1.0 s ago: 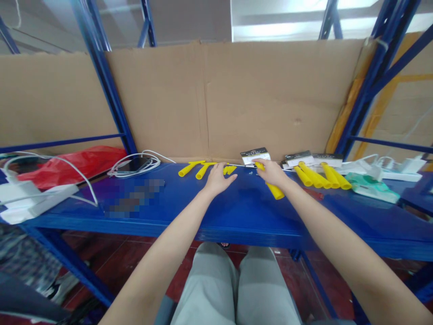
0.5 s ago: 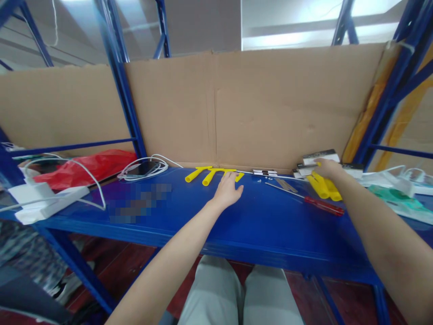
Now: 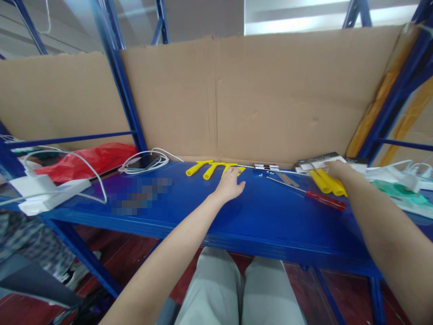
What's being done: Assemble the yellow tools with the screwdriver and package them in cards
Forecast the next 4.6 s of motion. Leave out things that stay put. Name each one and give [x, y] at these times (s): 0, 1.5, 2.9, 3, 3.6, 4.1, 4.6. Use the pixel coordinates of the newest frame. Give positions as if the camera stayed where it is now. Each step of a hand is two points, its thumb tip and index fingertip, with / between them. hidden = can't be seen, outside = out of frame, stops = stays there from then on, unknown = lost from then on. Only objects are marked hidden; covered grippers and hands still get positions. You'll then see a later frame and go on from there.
yellow scraper in card packaging: [335, 172] [343, 171] stops
yellow scraper handle: [226, 168] [226, 168] [226, 168] [226, 168] [227, 169] [223, 165] [244, 170]
left hand: [243, 181]/[243, 173] [240, 184]/[244, 183] [207, 174]/[206, 168] [210, 171]/[207, 166] [228, 175]/[227, 172] [218, 167]/[219, 159] [224, 172]/[231, 161]
right hand: [328, 168]/[323, 163] [326, 164]/[332, 160] [325, 170]/[331, 165] [325, 170]/[331, 165] [325, 170]/[330, 164] [325, 170]/[330, 164] [318, 162]/[322, 155]

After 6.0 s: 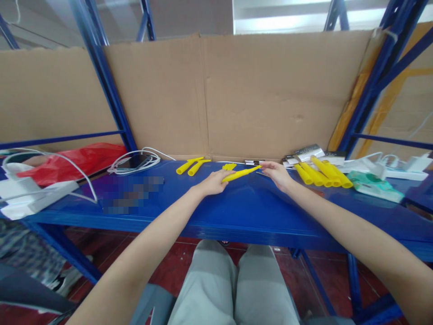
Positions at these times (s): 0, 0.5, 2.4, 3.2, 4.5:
yellow scraper handle: [239, 174] [237, 178] [226, 188] [224, 187] [221, 186]
metal scraper blade: hidden hidden [273, 172] [277, 167] [250, 175]
left hand: [227, 183]/[236, 172] [229, 187]/[238, 176] [227, 189]/[234, 183] [227, 188]/[233, 182] [237, 165]/[237, 169]
right hand: [260, 171]/[260, 165] [254, 176]/[252, 170] [270, 175]/[270, 175] [277, 170]/[279, 170] [254, 181]/[257, 182]

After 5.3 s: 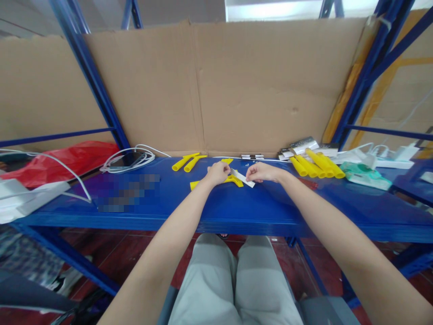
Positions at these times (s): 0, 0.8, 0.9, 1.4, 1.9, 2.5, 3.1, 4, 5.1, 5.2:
yellow scraper handle: [218, 181] [218, 181] [218, 181] [218, 181] [218, 181] [220, 182] [219, 181] [219, 179] [227, 181] [227, 181]
metal scraper blade: [244, 179] [244, 178] [244, 177] [244, 176] [247, 174] [244, 175] [244, 174] [244, 173] [254, 179] [254, 179]
left hand: [227, 170]/[230, 173] [227, 171]/[231, 173] [227, 170]/[231, 172] [228, 167]/[231, 170] [236, 177]/[234, 172] [230, 182]/[239, 172] [231, 178]/[240, 168] [231, 176]/[241, 170] [240, 183]/[253, 178] [240, 183]/[252, 178]
right hand: [247, 181]/[248, 180] [249, 178]/[248, 180] [249, 178]/[248, 180] [247, 179]/[250, 180] [245, 177]/[253, 175] [242, 178]/[251, 180] [241, 175]/[248, 175] [238, 178]/[246, 180] [245, 171]/[247, 174] [244, 170]/[246, 174]

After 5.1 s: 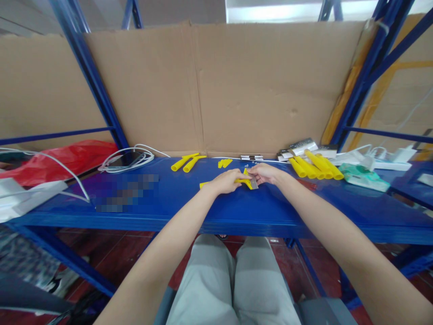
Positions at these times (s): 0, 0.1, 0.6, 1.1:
yellow scraper handle: [227, 181] [226, 182] [215, 180] [206, 178]
metal scraper blade: [253, 180] [253, 180] [238, 177] [228, 173]
left hand: [240, 184]/[252, 179] [239, 184]/[251, 179] [227, 181]/[239, 178] [219, 178]/[227, 175]
right hand: [244, 172]/[246, 174] [243, 171]/[246, 175] [255, 164]/[257, 165] [237, 165]/[228, 159]

